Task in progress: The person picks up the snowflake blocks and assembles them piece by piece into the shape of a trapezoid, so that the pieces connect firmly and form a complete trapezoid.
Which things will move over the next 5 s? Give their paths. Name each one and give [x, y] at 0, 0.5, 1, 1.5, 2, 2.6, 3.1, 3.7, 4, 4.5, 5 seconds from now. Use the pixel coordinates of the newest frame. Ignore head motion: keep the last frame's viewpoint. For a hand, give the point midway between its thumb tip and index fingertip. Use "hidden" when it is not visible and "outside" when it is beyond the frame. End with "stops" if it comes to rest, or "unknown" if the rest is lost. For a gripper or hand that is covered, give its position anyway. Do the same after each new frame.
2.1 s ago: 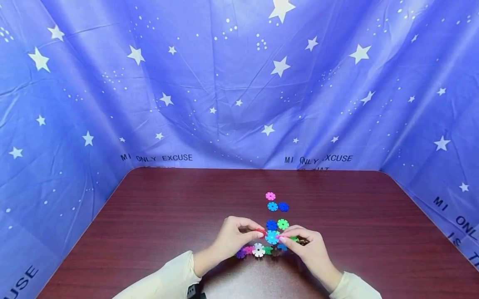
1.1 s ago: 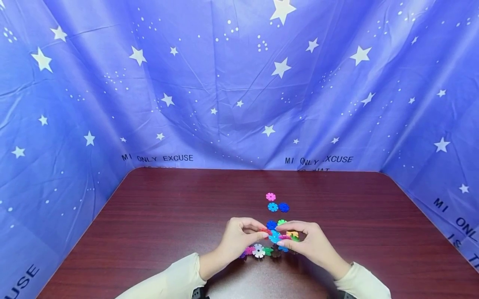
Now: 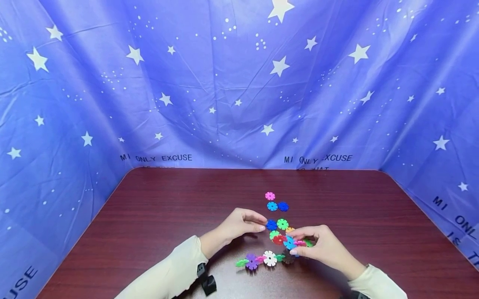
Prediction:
chain of connected snowflake blocks: [280, 256] [281, 256] [282, 255] [283, 255] [281, 251] [276, 248] [276, 246] [275, 244] [273, 239] [271, 240] [283, 252]
dark blue snowflake block: [272, 225] [272, 225] [272, 225] [266, 222] [258, 219] [260, 226] [260, 229] [260, 230] [260, 231] [262, 233] [271, 239]
right hand: [293, 245] [294, 245] [296, 244] [295, 242] [294, 236] [287, 235] [284, 237] [274, 239] [274, 238] [273, 239] [285, 244]

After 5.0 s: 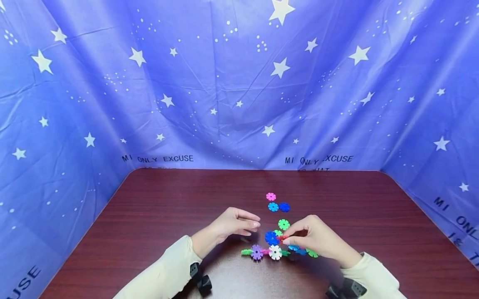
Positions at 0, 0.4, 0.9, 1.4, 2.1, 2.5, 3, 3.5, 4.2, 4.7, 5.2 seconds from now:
chain of connected snowflake blocks: [284, 252] [288, 259] [287, 259] [286, 258] [285, 253] [280, 251] [276, 251] [275, 251] [272, 254] [273, 258] [274, 262]
dark blue snowflake block: [272, 238] [276, 242] [275, 242] [274, 242] [273, 237] [270, 229] [267, 225] [266, 225] [261, 225] [262, 227] [263, 232]
light green snowflake block: [279, 234] [279, 234] [279, 234] [277, 235] [259, 224] [254, 220] [254, 220] [254, 221] [251, 221] [252, 223] [253, 227]
left hand: [263, 225] [274, 232] [280, 235] [281, 236] [266, 231] [259, 222] [259, 222] [260, 221] [256, 223] [257, 224] [258, 228]
right hand: [286, 244] [290, 246] [289, 246] [289, 246] [288, 241] [284, 234] [280, 229] [277, 229] [264, 229] [265, 231] [265, 234]

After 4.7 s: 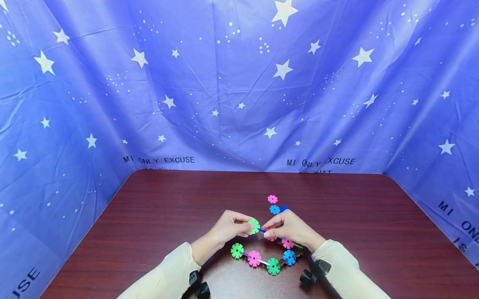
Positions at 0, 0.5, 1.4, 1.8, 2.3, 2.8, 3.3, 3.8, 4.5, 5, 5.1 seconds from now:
chain of connected snowflake blocks: [274, 262] [275, 266] [285, 271] [297, 273] [299, 272] [299, 271] [296, 268] stops
dark blue snowflake block: [263, 230] [264, 235] [274, 239] [281, 243] [281, 242] [278, 239] [278, 233] stops
light green snowflake block: [254, 226] [254, 230] [264, 237] [270, 242] [271, 242] [269, 240] [268, 233] stops
light blue snowflake block: [275, 209] [275, 209] [275, 209] [275, 209] [275, 209] [274, 213] [263, 217] [255, 227] stops
left hand: [258, 227] [259, 231] [262, 221] [269, 213] [277, 209] [280, 213] [268, 221] [259, 230] stops
right hand: [267, 234] [267, 237] [276, 244] [283, 247] [284, 246] [281, 244] [281, 239] [279, 237] [276, 236] [279, 233] [279, 233]

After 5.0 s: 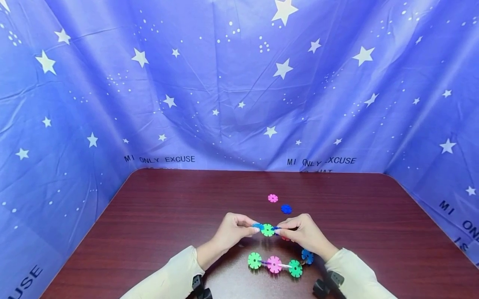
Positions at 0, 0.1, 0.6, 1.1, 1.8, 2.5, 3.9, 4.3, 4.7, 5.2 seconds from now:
chain of connected snowflake blocks: [296, 266] [296, 266] [296, 269] [313, 275] [325, 281] [317, 276] [302, 265] stops
dark blue snowflake block: [278, 229] [278, 229] [278, 232] [290, 237] [299, 245] [293, 241] [285, 228] stops
light green snowflake block: [268, 230] [268, 229] [269, 233] [282, 239] [290, 248] [284, 242] [276, 229] stops
light blue snowflake block: [258, 227] [258, 226] [260, 228] [271, 236] [278, 246] [273, 242] [266, 226] stops
orange snowflake block: hidden hidden hidden hidden [295, 236] [273, 222] [254, 222] stops
light green snowflake block: [284, 226] [284, 226] [284, 226] [284, 226] [284, 226] [266, 218] [252, 216] stops
left hand: [262, 230] [262, 230] [265, 233] [278, 228] [302, 233] [281, 223] [256, 221] stops
right hand: [279, 232] [279, 232] [280, 236] [293, 240] [302, 249] [295, 244] [287, 234] stops

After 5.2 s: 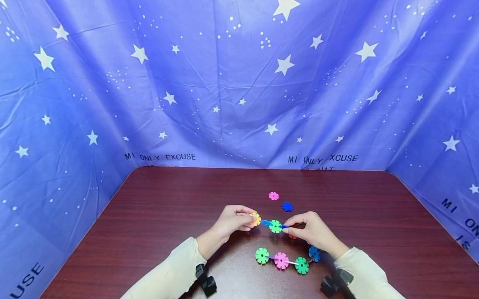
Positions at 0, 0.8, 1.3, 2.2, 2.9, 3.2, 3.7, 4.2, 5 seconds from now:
chain of connected snowflake blocks: [302, 262] [301, 262] [300, 263] [300, 261] [286, 260] [285, 260] [292, 264] [290, 268] [257, 265]
dark blue snowflake block: [285, 228] hidden hidden hidden [275, 236] [279, 248] [287, 253] [287, 257] [261, 253]
light green snowflake block: [275, 227] [274, 227] [275, 230] [275, 230] [268, 229] [273, 238] [281, 243] [282, 247] [263, 243]
light blue snowflake block: [266, 223] [267, 224] [267, 224] [267, 225] [262, 221] [268, 230] [276, 234] [278, 238] [266, 234]
orange snowflake block: [255, 219] [257, 220] [257, 221] [258, 223] [257, 214] [262, 222] [270, 226] [274, 229] [268, 226]
light green snowflake block: [253, 214] [253, 214] [253, 214] [253, 214] [253, 214] [253, 214] [253, 214] [252, 215] [240, 218]
left hand: [259, 219] [262, 220] [262, 220] [263, 221] [258, 212] [264, 219] [257, 214] [257, 216] [245, 220]
right hand: [287, 232] [278, 228] [273, 229] [272, 228] [271, 224] [269, 223] [274, 224] [278, 229] [274, 227]

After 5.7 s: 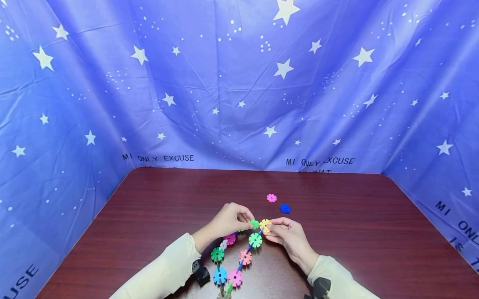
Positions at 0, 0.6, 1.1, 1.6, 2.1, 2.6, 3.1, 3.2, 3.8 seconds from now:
chain of connected snowflake blocks: [243, 259] [241, 259] [241, 259] [242, 260] [244, 263] [247, 263] [253, 269] [256, 271] [259, 276]
dark blue snowflake block: [250, 248] [249, 249] [249, 249] [250, 249] [252, 253] [255, 254] [262, 260] [264, 262] [267, 267]
light green snowflake block: [255, 240] [255, 240] [256, 240] [256, 242] [258, 244] [262, 246] [268, 253] [271, 255] [273, 259]
light blue snowflake block: [260, 232] [261, 233] [262, 233] [263, 234] [264, 236] [268, 239] [275, 246] [277, 247] [279, 251]
orange snowflake block: [266, 226] [266, 227] [267, 227] [268, 229] [269, 230] [275, 233] [281, 240] [283, 242] [285, 244]
light green snowflake block: [254, 224] [258, 225] [259, 225] [259, 226] [261, 228] [267, 231] [271, 238] [272, 239] [275, 242]
left hand: [257, 227] [260, 228] [261, 229] [262, 230] [264, 231] [268, 230] [270, 199] [271, 196] [276, 197]
right hand: [272, 227] [272, 229] [273, 230] [274, 230] [273, 230] [274, 232] [281, 238] [283, 239] [285, 242]

